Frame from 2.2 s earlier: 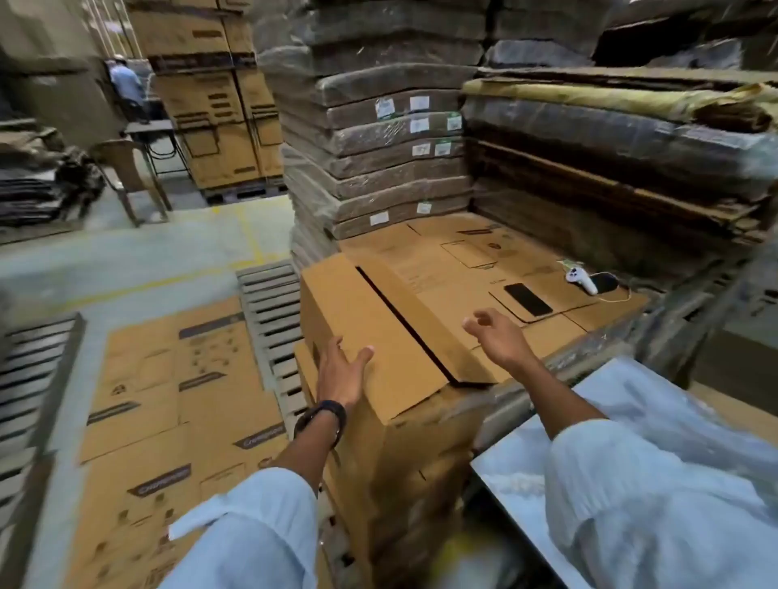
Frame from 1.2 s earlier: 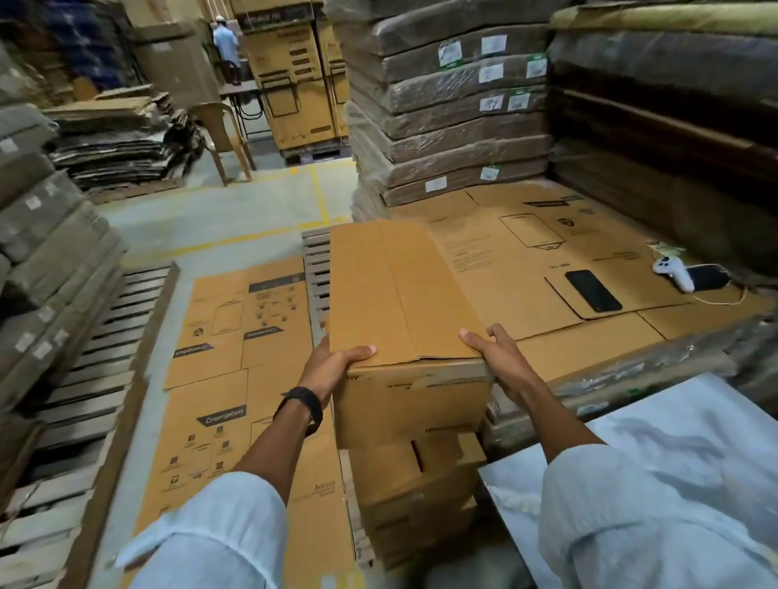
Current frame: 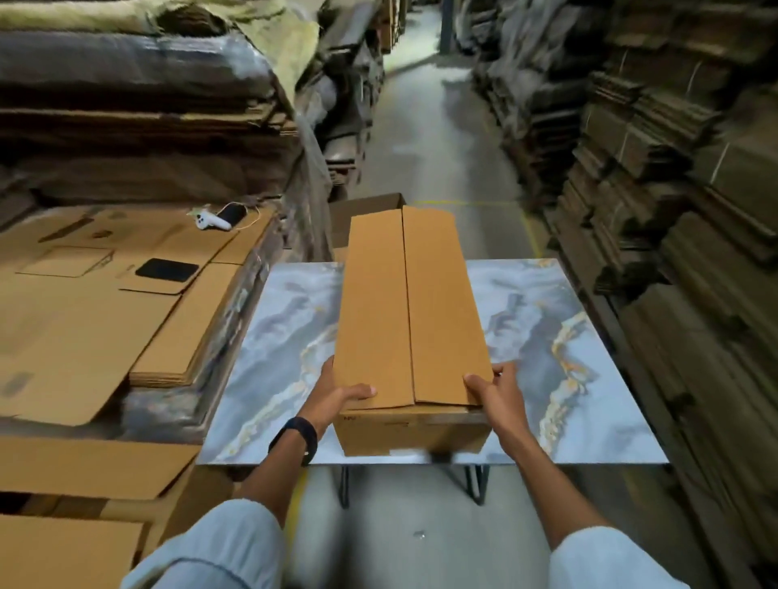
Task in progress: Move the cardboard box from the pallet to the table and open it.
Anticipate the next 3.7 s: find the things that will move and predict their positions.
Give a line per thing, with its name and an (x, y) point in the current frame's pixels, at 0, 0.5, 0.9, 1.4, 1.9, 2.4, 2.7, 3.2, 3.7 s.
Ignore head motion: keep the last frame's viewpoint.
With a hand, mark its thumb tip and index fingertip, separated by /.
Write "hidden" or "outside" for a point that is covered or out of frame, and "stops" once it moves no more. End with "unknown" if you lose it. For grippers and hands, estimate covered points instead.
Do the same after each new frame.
brown Crompton cardboard box: (408, 325) (407, 326) (410, 331) (426, 336) (405, 332) (409, 333) (406, 329) (414, 348) (418, 366)
left hand: (381, 388)/(360, 356) (397, 410)/(353, 347) (398, 409)/(355, 348) (397, 408)/(355, 349) (291, 384)/(298, 390) (309, 384)/(279, 386) (297, 394)/(292, 390) (366, 373)/(362, 331) (415, 420)/(388, 413)
right hand: (467, 373)/(484, 375) (422, 400)/(445, 360) (452, 383)/(463, 350) (551, 388)/(575, 404) (436, 405)/(438, 405) (338, 416)/(360, 412) (325, 395)/(337, 397) (514, 414)/(508, 418) (471, 391)/(486, 406)

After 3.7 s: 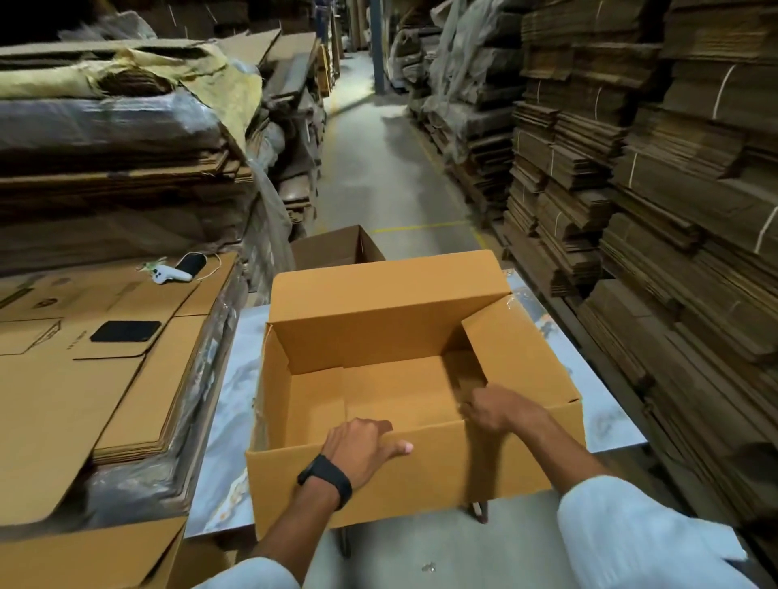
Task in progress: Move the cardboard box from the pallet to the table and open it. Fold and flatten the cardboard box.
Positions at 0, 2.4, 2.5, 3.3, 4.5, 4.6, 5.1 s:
brown Crompton cardboard box: (407, 389) (418, 394) (419, 392) (410, 396) (430, 383) (434, 381) (405, 376)
left hand: (413, 444)/(384, 441) (315, 449)/(303, 440) (338, 437)/(319, 425) (209, 436)/(153, 422) (299, 423)/(289, 405) (288, 397)/(292, 409) (258, 363)/(247, 405)
right hand: (461, 405)/(477, 417) (462, 426)/(475, 451) (462, 420)/(471, 440) (401, 422)/(425, 448) (388, 388)/(396, 385) (385, 377)/(392, 371) (579, 300)/(577, 291)

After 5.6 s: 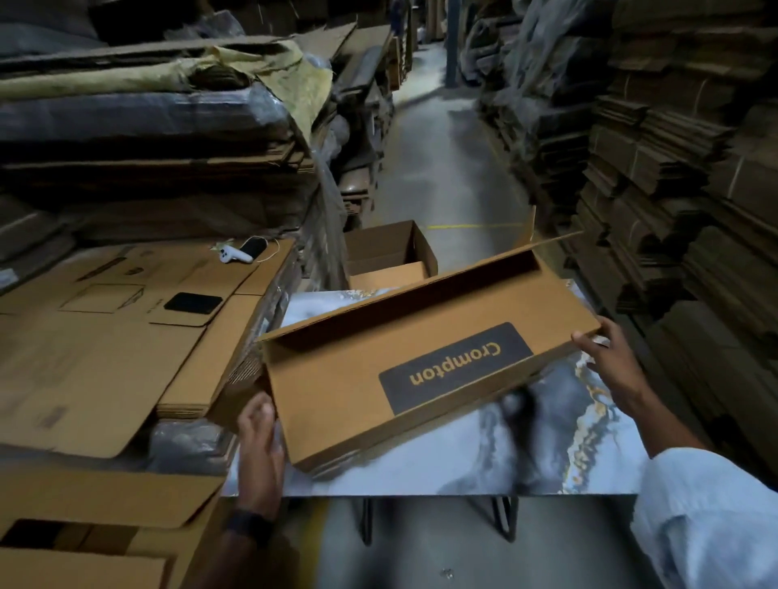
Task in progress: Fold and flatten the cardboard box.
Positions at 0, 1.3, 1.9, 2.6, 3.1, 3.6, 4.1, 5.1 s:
brown Crompton cardboard box: (419, 358) (437, 405) (462, 407) (445, 405) (446, 406) (439, 409) (427, 407) (443, 401)
left hand: (267, 401)/(267, 389) (313, 392)/(301, 353) (337, 403)/(323, 388) (280, 386)/(290, 391) (252, 421)/(274, 410) (401, 403)/(405, 385) (538, 413)/(518, 371) (521, 424)/(493, 371)
right hand: (575, 335)/(588, 322) (553, 363)/(534, 347) (405, 394)/(400, 387) (394, 396)/(388, 378) (395, 398)/(390, 376) (487, 380)/(483, 371) (577, 380)/(576, 386) (654, 367)/(652, 358)

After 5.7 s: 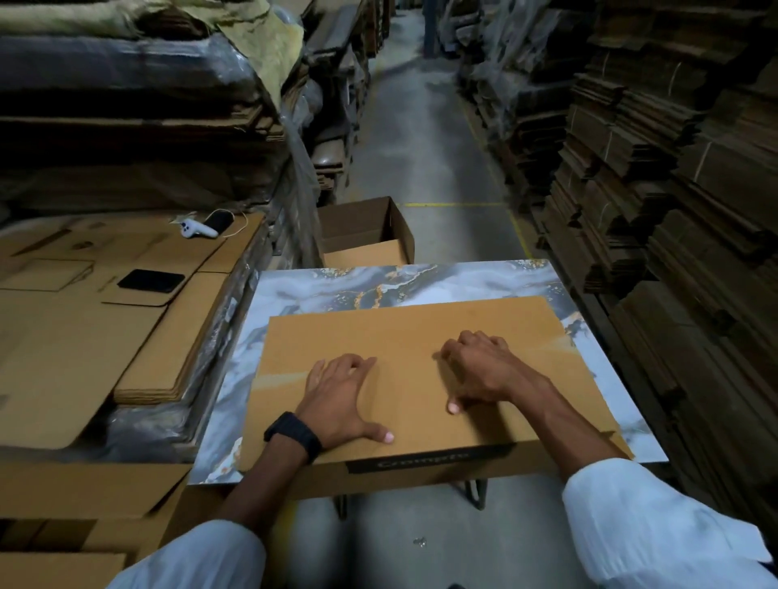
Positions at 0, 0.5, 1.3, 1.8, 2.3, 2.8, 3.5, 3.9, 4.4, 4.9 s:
brown Crompton cardboard box: (419, 389) (403, 392) (416, 402) (420, 380) (417, 397) (411, 379) (392, 380) (389, 377) (402, 378) (403, 381)
left hand: (396, 437)/(373, 355) (380, 434)/(380, 411) (365, 299)/(369, 297) (336, 280)/(331, 254) (361, 401)/(358, 363) (322, 361)/(330, 314) (261, 328)/(275, 310) (230, 349)/(248, 323) (236, 347)/(250, 316) (244, 338)/(254, 310)
right hand: (446, 408)/(442, 351) (479, 432)/(484, 404) (480, 495)/(485, 481) (479, 444)/(485, 453) (502, 399)/(500, 395) (530, 358)/(530, 349) (479, 476)/(446, 456) (455, 341)/(473, 376) (545, 342)/(557, 331) (477, 380)/(474, 371)

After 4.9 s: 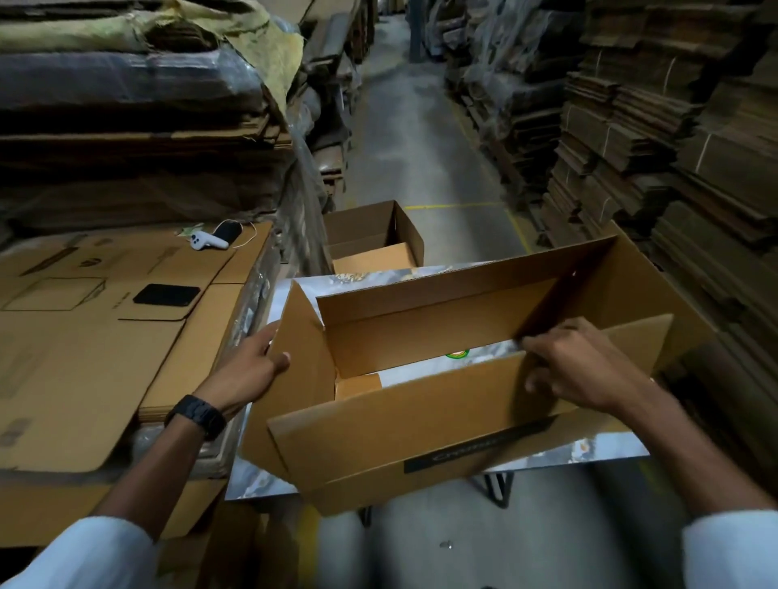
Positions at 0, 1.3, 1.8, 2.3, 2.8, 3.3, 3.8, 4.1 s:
brown Crompton cardboard box: (456, 383) (442, 335) (443, 300) (429, 334) (401, 328) (400, 328) (383, 315) (364, 311)
left hand: (291, 349)/(297, 320) (257, 357)/(262, 313) (297, 323)/(322, 282) (294, 341)/(293, 297) (390, 378)/(367, 358) (349, 372)/(320, 357) (297, 315)/(272, 330) (259, 304)/(242, 321)
right hand: (528, 378)/(526, 369) (578, 333)/(567, 334) (503, 245)/(488, 228) (441, 329)/(438, 321) (430, 296)/(425, 292) (423, 288)/(419, 266) (424, 430)/(418, 439) (418, 432)/(405, 423)

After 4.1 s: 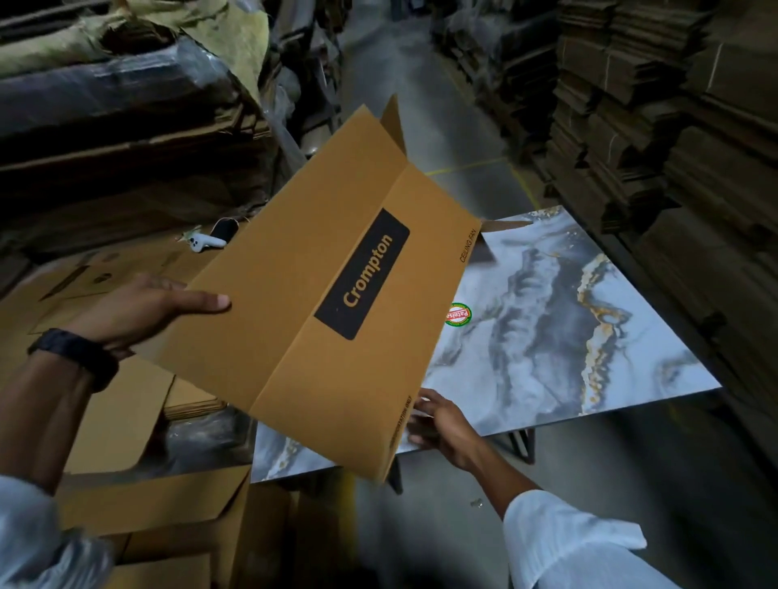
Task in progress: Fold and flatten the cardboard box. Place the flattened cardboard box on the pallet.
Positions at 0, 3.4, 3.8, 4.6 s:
brown Crompton cardboard box: (346, 291) (416, 368) (410, 370) (416, 377)
left hand: (231, 299)/(220, 317) (314, 476)/(299, 458) (314, 472)/(310, 472) (326, 464)/(323, 477)

